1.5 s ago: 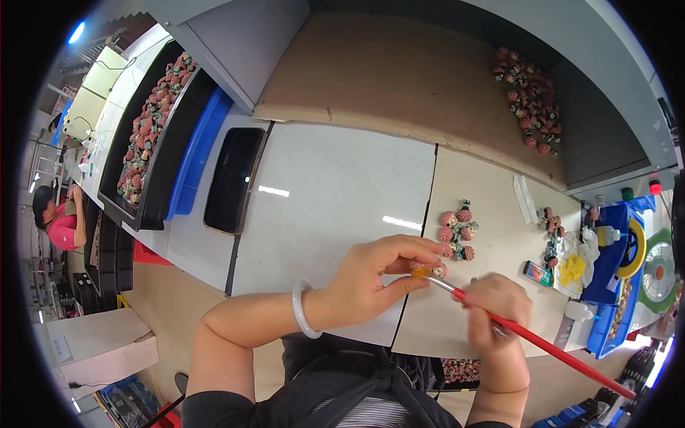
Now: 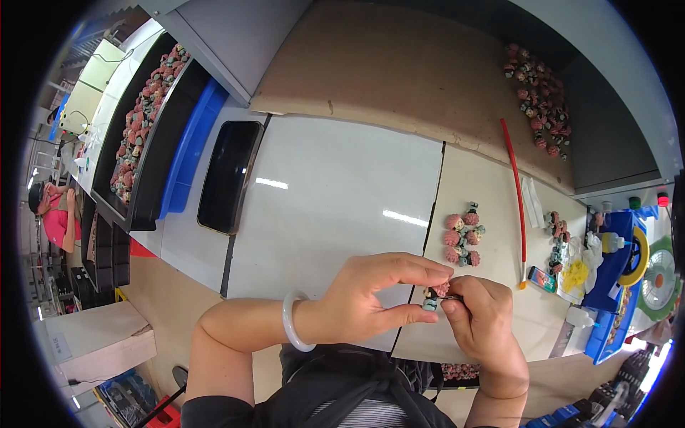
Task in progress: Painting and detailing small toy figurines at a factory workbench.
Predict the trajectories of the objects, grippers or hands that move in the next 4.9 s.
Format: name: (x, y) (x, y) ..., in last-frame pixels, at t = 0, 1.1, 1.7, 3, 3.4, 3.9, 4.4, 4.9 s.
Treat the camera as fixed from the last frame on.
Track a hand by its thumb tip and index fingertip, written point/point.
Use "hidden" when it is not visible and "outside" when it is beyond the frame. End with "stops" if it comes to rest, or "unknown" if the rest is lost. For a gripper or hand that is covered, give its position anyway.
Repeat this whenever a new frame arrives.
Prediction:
black craft knife: (454, 297) (456, 296) (498, 279) (447, 307) (449, 308) (447, 309) (493, 279) (545, 309)
small pink-haired figurine: (435, 295) (436, 294) (429, 287) (430, 306) (428, 304) (429, 303) (428, 262) (429, 276)
left hand: (428, 321)/(443, 279) (426, 319)/(446, 278) (429, 310)/(450, 274) (431, 334)/(449, 289) (429, 331)/(439, 287) (431, 333)/(440, 286) (422, 264)/(436, 254) (428, 296)/(451, 268)
right hand: (435, 300)/(452, 293) (435, 297)/(454, 294) (491, 280)/(482, 274) (426, 313)/(448, 304) (424, 315)/(455, 306) (422, 314)/(456, 309) (508, 271)/(509, 238) (525, 307)/(505, 276)

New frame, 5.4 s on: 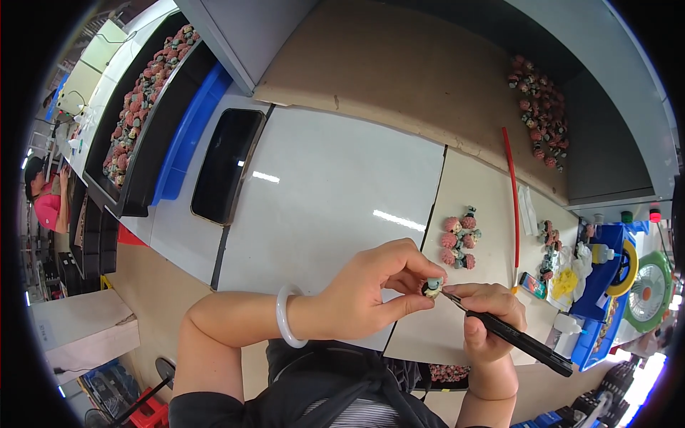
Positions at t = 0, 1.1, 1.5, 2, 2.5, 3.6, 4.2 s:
black craft knife: (508, 333) (509, 335) (514, 325) (513, 316) (515, 306) (515, 301) (513, 312)
right hand: (455, 321)/(468, 301) (454, 323)/(467, 303) (467, 319)/(471, 300) (470, 303)/(470, 294) (474, 294)/(470, 291) (482, 311)/(471, 288) (463, 321)/(465, 297)

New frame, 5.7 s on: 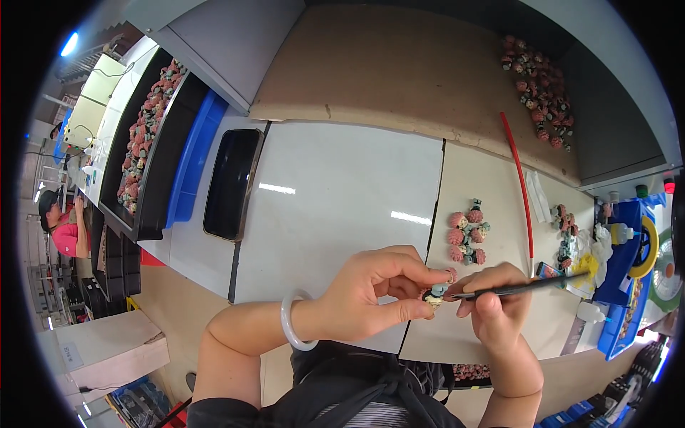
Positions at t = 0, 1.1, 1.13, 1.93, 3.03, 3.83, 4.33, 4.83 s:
black craft knife: (517, 288) hidden hidden (524, 259) (496, 266) (460, 292) (453, 292) (482, 295)
small pink-haired figurine: (458, 220) (458, 220) (458, 220) (454, 220) (430, 280) (434, 288) (431, 286) (434, 277)
left hand: (425, 312)/(445, 276) (411, 264)/(416, 246) (412, 259)/(417, 242) (441, 226)/(461, 218) (423, 306)/(440, 264) (422, 311)/(447, 274) (418, 306)/(449, 270) (425, 301)/(447, 259)

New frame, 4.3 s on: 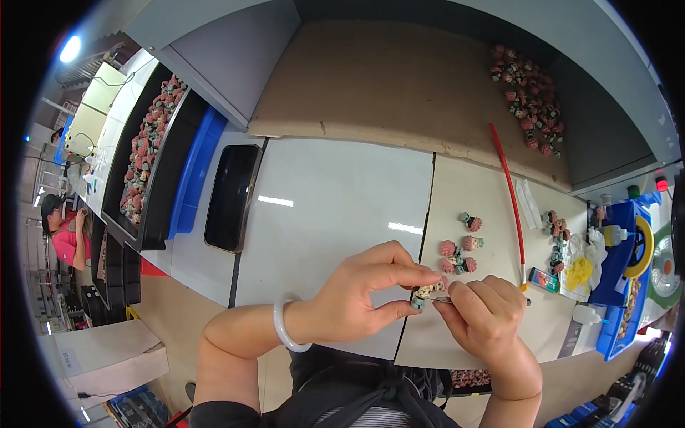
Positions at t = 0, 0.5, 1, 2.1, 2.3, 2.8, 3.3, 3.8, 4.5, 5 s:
red-handled paintbrush: (515, 203) (515, 203) (515, 203) (515, 203) (515, 203) (515, 203) (515, 203) (515, 203) (515, 203) (577, 313)
black craft knife: (443, 300) (471, 302) (451, 306) (454, 305) (451, 306) (452, 308) (450, 306) (447, 308) (510, 261) (562, 317)
small pink-haired figurine: (422, 294) (424, 286) (426, 304) (427, 299) (428, 302) (428, 307) (426, 303) (426, 306) (417, 279) (421, 282)
left hand: (410, 313)/(438, 279) (416, 309)/(435, 268) (418, 323)/(437, 289) (418, 322)/(436, 284) (417, 325)/(436, 287) (413, 328)/(436, 290) (414, 321)/(437, 289) (411, 320)/(434, 289) (413, 297)/(428, 264) (419, 294)/(435, 269)
right hand: (441, 300)/(457, 292) (449, 301)/(467, 292) (426, 317)/(462, 302) (427, 311)/(453, 298) (424, 312)/(453, 303) (423, 318)/(442, 308) (419, 320)/(445, 308) (421, 319)/(463, 312) (487, 260)/(509, 250) (546, 298)/(550, 295)

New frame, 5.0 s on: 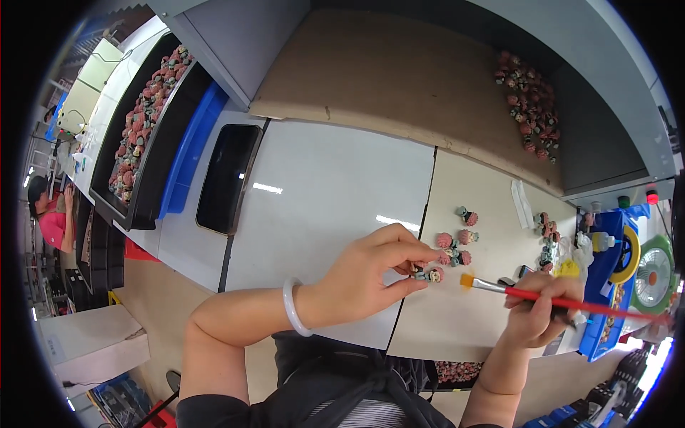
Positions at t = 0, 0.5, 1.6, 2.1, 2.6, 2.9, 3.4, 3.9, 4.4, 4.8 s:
red-handled paintbrush: (573, 304) (556, 288) (507, 204) stops
black craft knife: (557, 309) (527, 290) (451, 288) (446, 286) (455, 289) (455, 288) (456, 287) (444, 288) (440, 288) (443, 297)
small pink-haired figurine: (418, 271) (417, 280) (430, 284) (428, 281) (431, 280) (430, 281) (428, 279) (427, 282) (422, 284) (423, 287)
left hand: (417, 283)/(435, 258) (420, 296)/(428, 268) (419, 308)/(434, 270) (418, 306)/(436, 269) (419, 306)/(431, 268) (418, 308)/(428, 269) (417, 302)/(434, 268) (419, 301)/(437, 267) (420, 305)/(436, 272) (421, 308)/(440, 275)
right hand: (542, 290)/(545, 288) (500, 280)/(507, 279) (435, 289)/(450, 284) (435, 290)/(446, 285) (433, 294)/(447, 289) unknown

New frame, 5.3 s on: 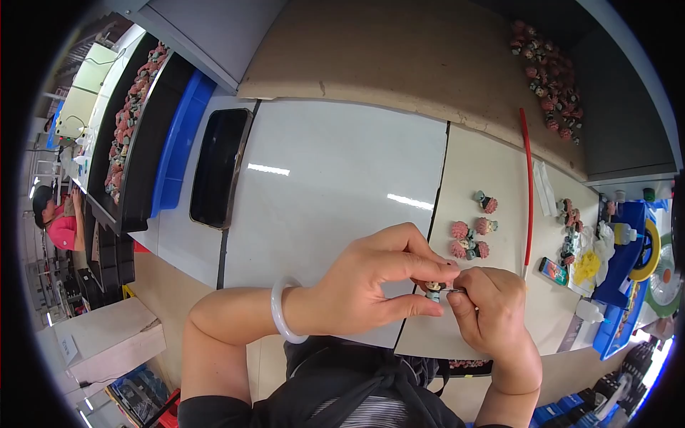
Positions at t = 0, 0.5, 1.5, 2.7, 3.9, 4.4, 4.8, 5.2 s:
red-handled paintbrush: (531, 194) (531, 194) (531, 194) (587, 297) (602, 310) (568, 339) (538, 355) (527, 201)
black craft knife: (457, 290) (449, 292) (456, 289) (556, 297) (591, 317) (541, 289) (509, 351) (533, 241)
small pink-haired figurine: (433, 289) (434, 291) (440, 282) (432, 274) (436, 261) (437, 251) (433, 252) (189, 94)
left hand: (433, 315)/(454, 274) (430, 316)/(453, 280) (430, 306)/(452, 264) (430, 290)/(432, 268) (433, 290)/(445, 237) (423, 252)/(444, 231) (423, 253)/(431, 238) (184, 103)/(171, 71)
right hand: (447, 291)/(464, 292) (443, 301)/(453, 301) (449, 295)/(462, 278) (537, 279)/(537, 287) (572, 282)/(563, 278) (553, 329)/(548, 297) (493, 320)/(482, 316) (528, 246)/(533, 239)

